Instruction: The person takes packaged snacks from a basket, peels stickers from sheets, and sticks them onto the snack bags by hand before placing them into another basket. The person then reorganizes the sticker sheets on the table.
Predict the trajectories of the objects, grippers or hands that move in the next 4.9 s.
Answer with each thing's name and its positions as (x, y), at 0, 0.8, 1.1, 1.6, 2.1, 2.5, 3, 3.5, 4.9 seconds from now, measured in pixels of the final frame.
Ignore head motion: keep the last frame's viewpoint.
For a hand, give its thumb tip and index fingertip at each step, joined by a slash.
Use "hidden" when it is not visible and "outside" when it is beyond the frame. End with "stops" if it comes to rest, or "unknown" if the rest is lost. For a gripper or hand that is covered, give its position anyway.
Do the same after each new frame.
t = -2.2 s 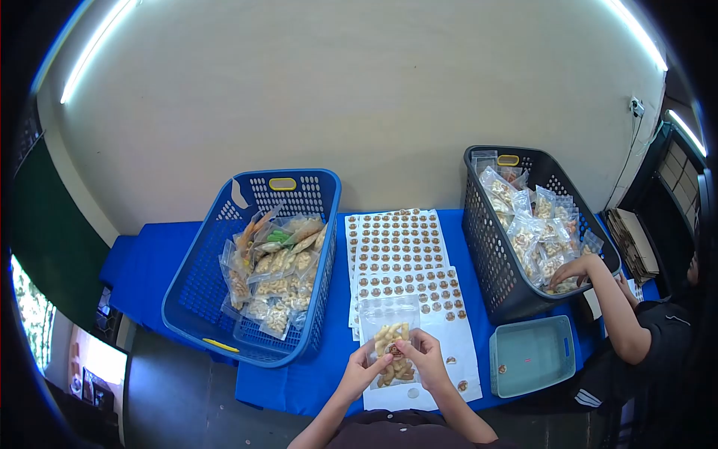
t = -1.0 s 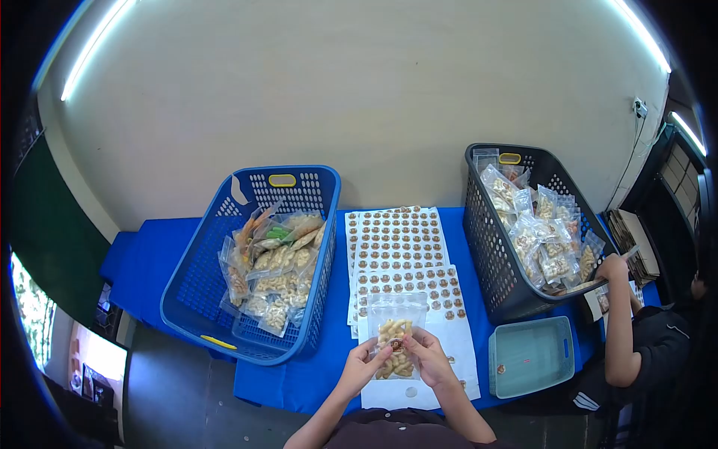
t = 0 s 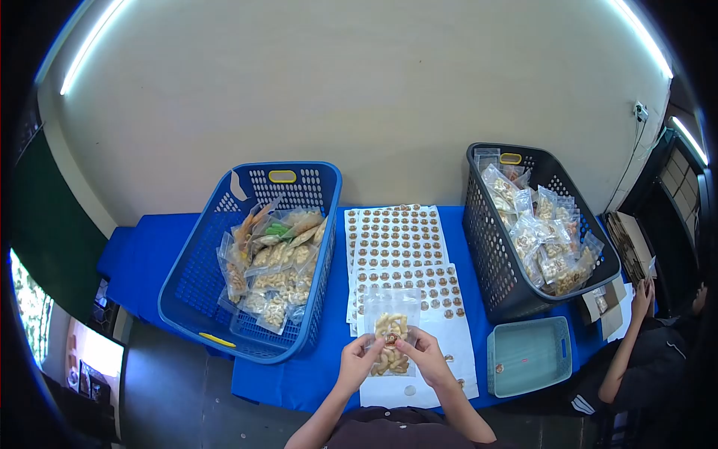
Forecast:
clear bag of cashews: (390, 333) (390, 339) (393, 338) (396, 341) (397, 343) (377, 355) (366, 359) (364, 346) (378, 333)
round brown sticker: (390, 339) (389, 343) (393, 346) (394, 351) (394, 353) (368, 365) hidden hidden hidden
left hand: (383, 343)/(384, 340) (382, 333)/(387, 339) (391, 344)/(389, 340) (389, 345)/(389, 344) (390, 346)/(387, 341) (359, 333)/(370, 340) (371, 337)/(371, 337) (358, 324)/(358, 326) (368, 307)/(370, 313)
right hand: (398, 342)/(394, 334) (402, 342)/(395, 337) (399, 344)/(396, 335) (397, 351)/(399, 339) (396, 362)/(402, 343) (391, 369)/(403, 340) (382, 354)/(391, 355) (383, 361)/(393, 365) (395, 355)/(401, 354)

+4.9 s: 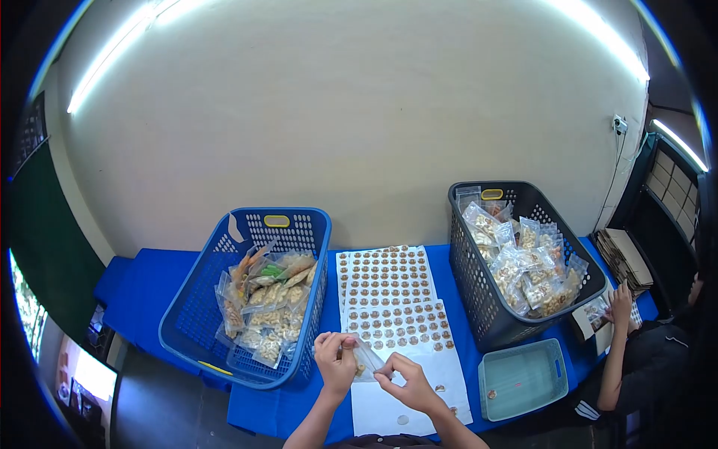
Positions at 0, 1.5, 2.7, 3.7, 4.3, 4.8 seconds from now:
clear bag of cashews: hidden hidden (275, 289) (281, 254) (393, 355) (382, 369)
left hand: (352, 336)/(354, 342) (354, 364)/(352, 347) (271, 286)/(272, 283) (272, 257)/(268, 244) (385, 373)/(382, 352) (372, 378)/(375, 370)
right hand: (377, 379)/(384, 378) (372, 387)/(366, 377) (443, 347)/(438, 342) (429, 361)/(426, 357) (398, 373)/(410, 352) (395, 386)/(387, 384)

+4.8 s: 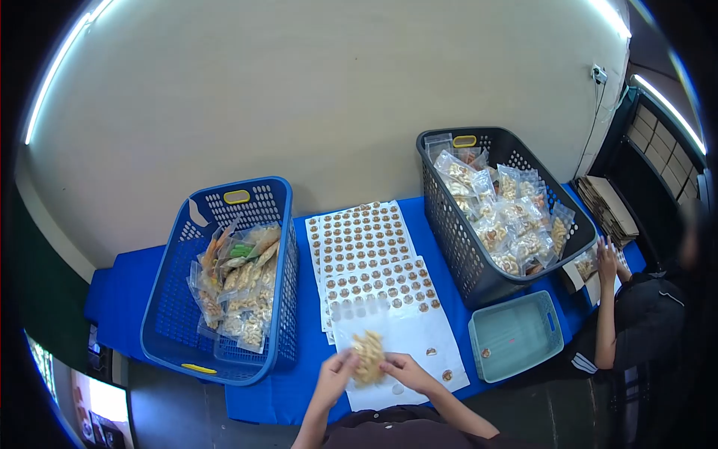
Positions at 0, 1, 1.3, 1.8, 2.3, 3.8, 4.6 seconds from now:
clear bag of cashews: (365, 346) (277, 355) (307, 345) (346, 344) (348, 345) (358, 344) (349, 342)
round brown sticker: (423, 308) (423, 306) (408, 306) (363, 354) (352, 352) (362, 351) (354, 346)
left hand: (355, 358)/(357, 348) (258, 364)/(269, 346) (304, 357)/(306, 346) (341, 354)/(345, 348) (338, 352)/(349, 352) (357, 359)/(356, 352) (348, 352)/(351, 346)
right hand: (381, 363)/(372, 361) (425, 307)/(426, 304) (416, 304)/(414, 304) (370, 353)/(369, 345) (361, 351)/(366, 330) (360, 340)/(364, 332) (367, 347)/(368, 333)

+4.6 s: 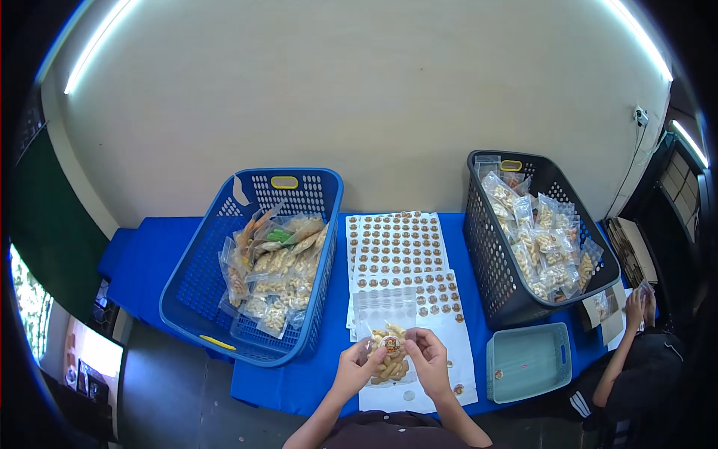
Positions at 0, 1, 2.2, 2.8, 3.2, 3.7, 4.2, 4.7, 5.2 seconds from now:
clear bag of cashews: (386, 339) (388, 341) (386, 343) (396, 337) (394, 338) (400, 337) (388, 340) (389, 349) (376, 365)
round brown sticker: (390, 343) (395, 348) (387, 352) (401, 343) (395, 345) (403, 344) (388, 349) (390, 355) (382, 374)
left hand: (384, 348)/(385, 343) (388, 357)/(387, 346) (381, 341)/(383, 341) (394, 348)/(393, 335) (390, 336)/(391, 335) (398, 354)/(396, 337) (384, 341)/(386, 338) (370, 321)/(378, 322) (397, 343)/(394, 344)
right hand: (403, 346)/(406, 333) (403, 347)/(403, 338) (391, 356)/(391, 342) (408, 335)/(406, 332) (400, 352)/(403, 335) (409, 335)/(408, 335) (393, 355)/(396, 340) (397, 359)/(402, 343) (403, 350)/(408, 349)

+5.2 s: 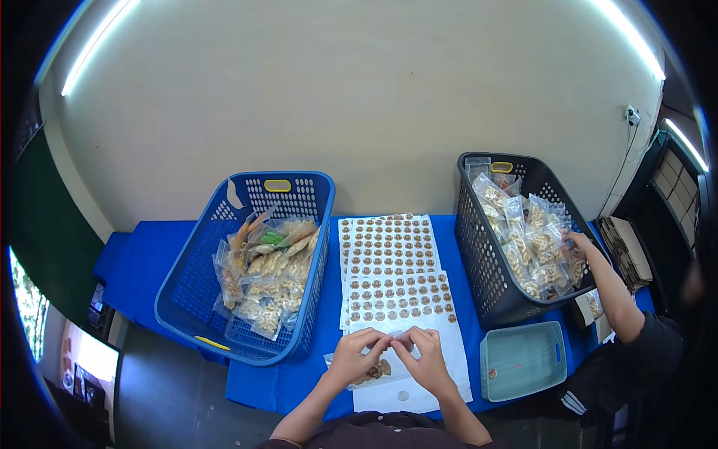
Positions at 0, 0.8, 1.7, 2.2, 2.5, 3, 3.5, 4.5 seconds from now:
clear bag of cashews: (368, 363) (366, 346) (375, 336) (362, 359) (363, 347) (334, 345) (376, 320) (443, 283)
round brown sticker: (374, 372) (360, 358) hidden hidden hidden hidden hidden (447, 287)
left hand: (388, 340)/(385, 342) (350, 314)/(356, 325) (371, 341)/(375, 328) (366, 334)/(367, 342) (349, 323)/(356, 337) (302, 311)/(318, 322) (356, 326)/(356, 312) (367, 335)/(368, 314)
right hand: (394, 347)/(399, 346) (402, 351)/(403, 348) (377, 356)/(377, 340) (377, 348)/(384, 347) (384, 356)/(389, 358) (386, 360)/(375, 362) (400, 347)/(388, 339) (444, 325)/(443, 317)

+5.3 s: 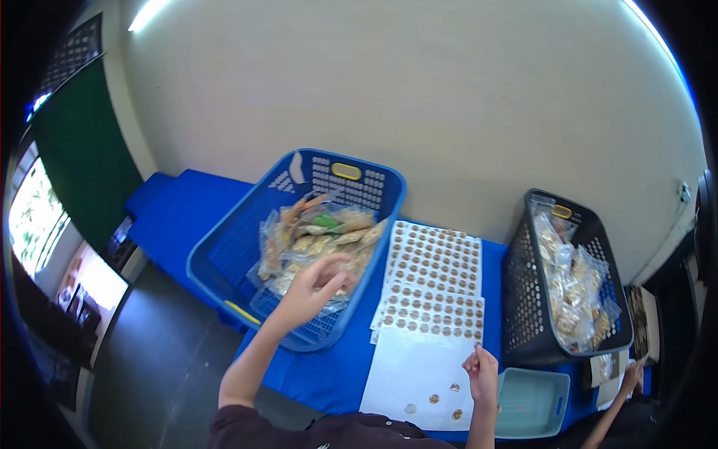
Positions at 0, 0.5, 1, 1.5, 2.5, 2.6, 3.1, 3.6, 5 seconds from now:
clear bag of cashews: hidden hidden (292, 299) (284, 278) (432, 338) (404, 356) (338, 313) (341, 318) (416, 349)
round brown sticker: (478, 346) (478, 346) (478, 346) (478, 346) (478, 346) (478, 346) (478, 347) (479, 347) (429, 358)
left hand: (344, 276)/(348, 260) (307, 304)/(306, 301) (321, 308)/(322, 306) (289, 250)/(287, 246) (416, 360)/(413, 334) (411, 367)/(413, 356) (339, 321)/(347, 309) (353, 332)/(352, 311) (410, 351)/(414, 342)
right hand: (479, 349)/(476, 362) (472, 357)/(467, 369) (476, 381)/(471, 390) (467, 368)/(463, 379) (432, 359)/(424, 351) (415, 373)/(408, 368) (471, 353)/(480, 346) (474, 353)/(480, 347) (434, 364)/(444, 345)

